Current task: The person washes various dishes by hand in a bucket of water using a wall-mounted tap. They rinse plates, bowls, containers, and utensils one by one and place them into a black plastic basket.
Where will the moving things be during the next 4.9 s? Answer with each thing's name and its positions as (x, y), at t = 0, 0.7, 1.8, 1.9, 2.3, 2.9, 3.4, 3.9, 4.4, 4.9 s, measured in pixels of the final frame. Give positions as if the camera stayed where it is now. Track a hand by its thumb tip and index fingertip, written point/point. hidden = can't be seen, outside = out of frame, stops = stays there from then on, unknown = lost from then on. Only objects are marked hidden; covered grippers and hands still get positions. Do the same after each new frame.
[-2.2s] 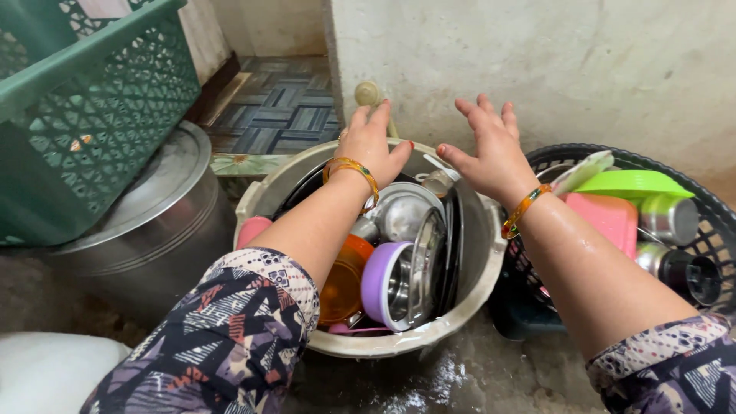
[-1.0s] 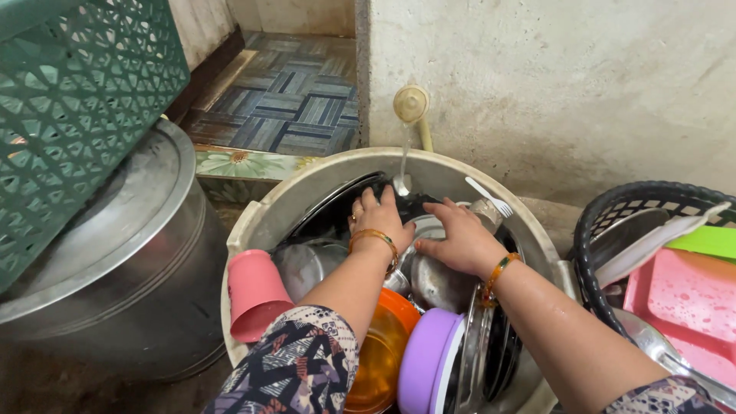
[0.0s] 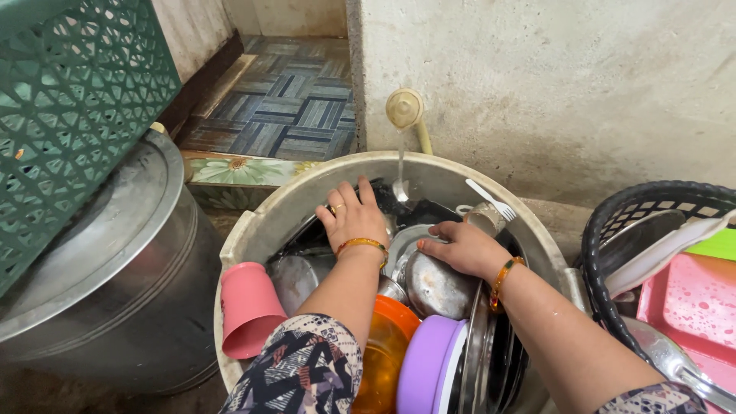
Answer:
round stainless steel plate: (359, 216) (408, 210) (441, 214) (438, 213) (422, 216) (402, 204) (374, 193) (362, 190) (416, 215) (442, 213)
left hand: (369, 215)/(358, 181) (399, 220)/(402, 214) (356, 227)/(364, 197) (338, 218)/(337, 189) (329, 204)/(337, 212) (316, 215)/(320, 208) (298, 227)/(303, 218) (293, 227)/(295, 218) (330, 221)/(335, 209) (349, 217)/(343, 203)
right hand: (421, 245)/(435, 231) (445, 241)/(474, 203) (522, 204)/(510, 201) (527, 204)/(514, 203) (512, 205)/(495, 201) (479, 218)/(475, 208) (468, 219)/(466, 201) (468, 220)/(466, 205) (497, 217)/(490, 216) (535, 210)/(521, 192)

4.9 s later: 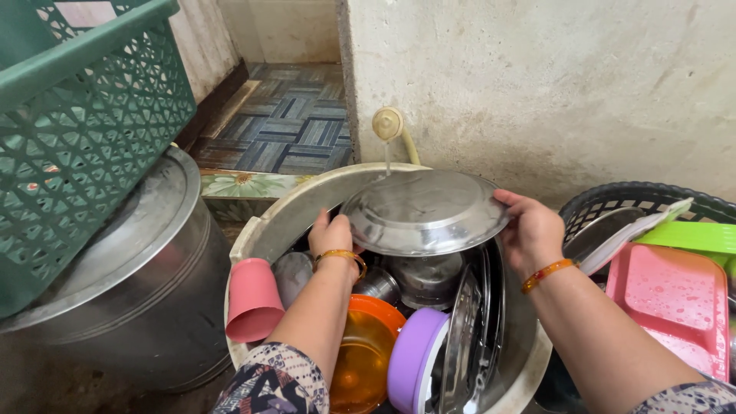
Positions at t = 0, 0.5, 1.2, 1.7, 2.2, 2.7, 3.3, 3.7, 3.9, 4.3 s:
round stainless steel plate: (423, 210) (474, 201) (509, 168) (477, 213) (419, 213) (388, 207) (403, 209) (433, 215) (413, 209) (394, 218)
left hand: (344, 220)/(340, 208) (387, 223)/(382, 218) (442, 207)/(419, 188) (426, 239)/(403, 222) (346, 212)/(352, 214) (310, 213)/(320, 217) (339, 231)/(339, 220) (368, 247)/(368, 239) (353, 241)/(352, 227) (350, 237)/(329, 227)
right hand: (510, 209)/(498, 193) (552, 188)/(564, 181) (592, 185)/(583, 201) (559, 215)/(563, 200) (492, 213)/(482, 211) (466, 224)/(465, 212) (482, 221)/(474, 202) (511, 211)/(519, 191) (494, 218)/(500, 196) (468, 241)/(459, 214)

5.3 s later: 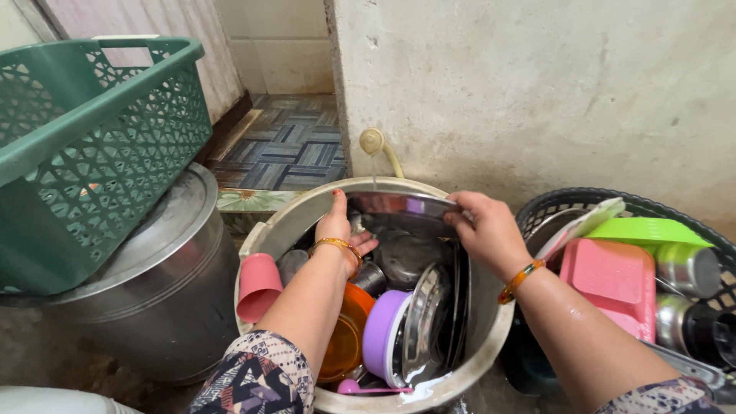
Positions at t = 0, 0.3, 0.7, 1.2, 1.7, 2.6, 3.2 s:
round stainless steel plate: (405, 212) (432, 209) (457, 220) (490, 204) (525, 173) (577, 159) (588, 181)
left hand: (336, 189)/(342, 211) (353, 174)/(367, 202) (390, 169)/(412, 190) (453, 194)/(443, 167) (504, 187)/(488, 136) (550, 196)/(556, 150) (561, 209)/(564, 174)
right hand: (450, 217)/(447, 202) (478, 212)/(475, 194) (505, 235)/(501, 218) (529, 260)/(512, 243) (530, 260)/(519, 217) (503, 233)/(508, 211) (513, 238)/(514, 219)

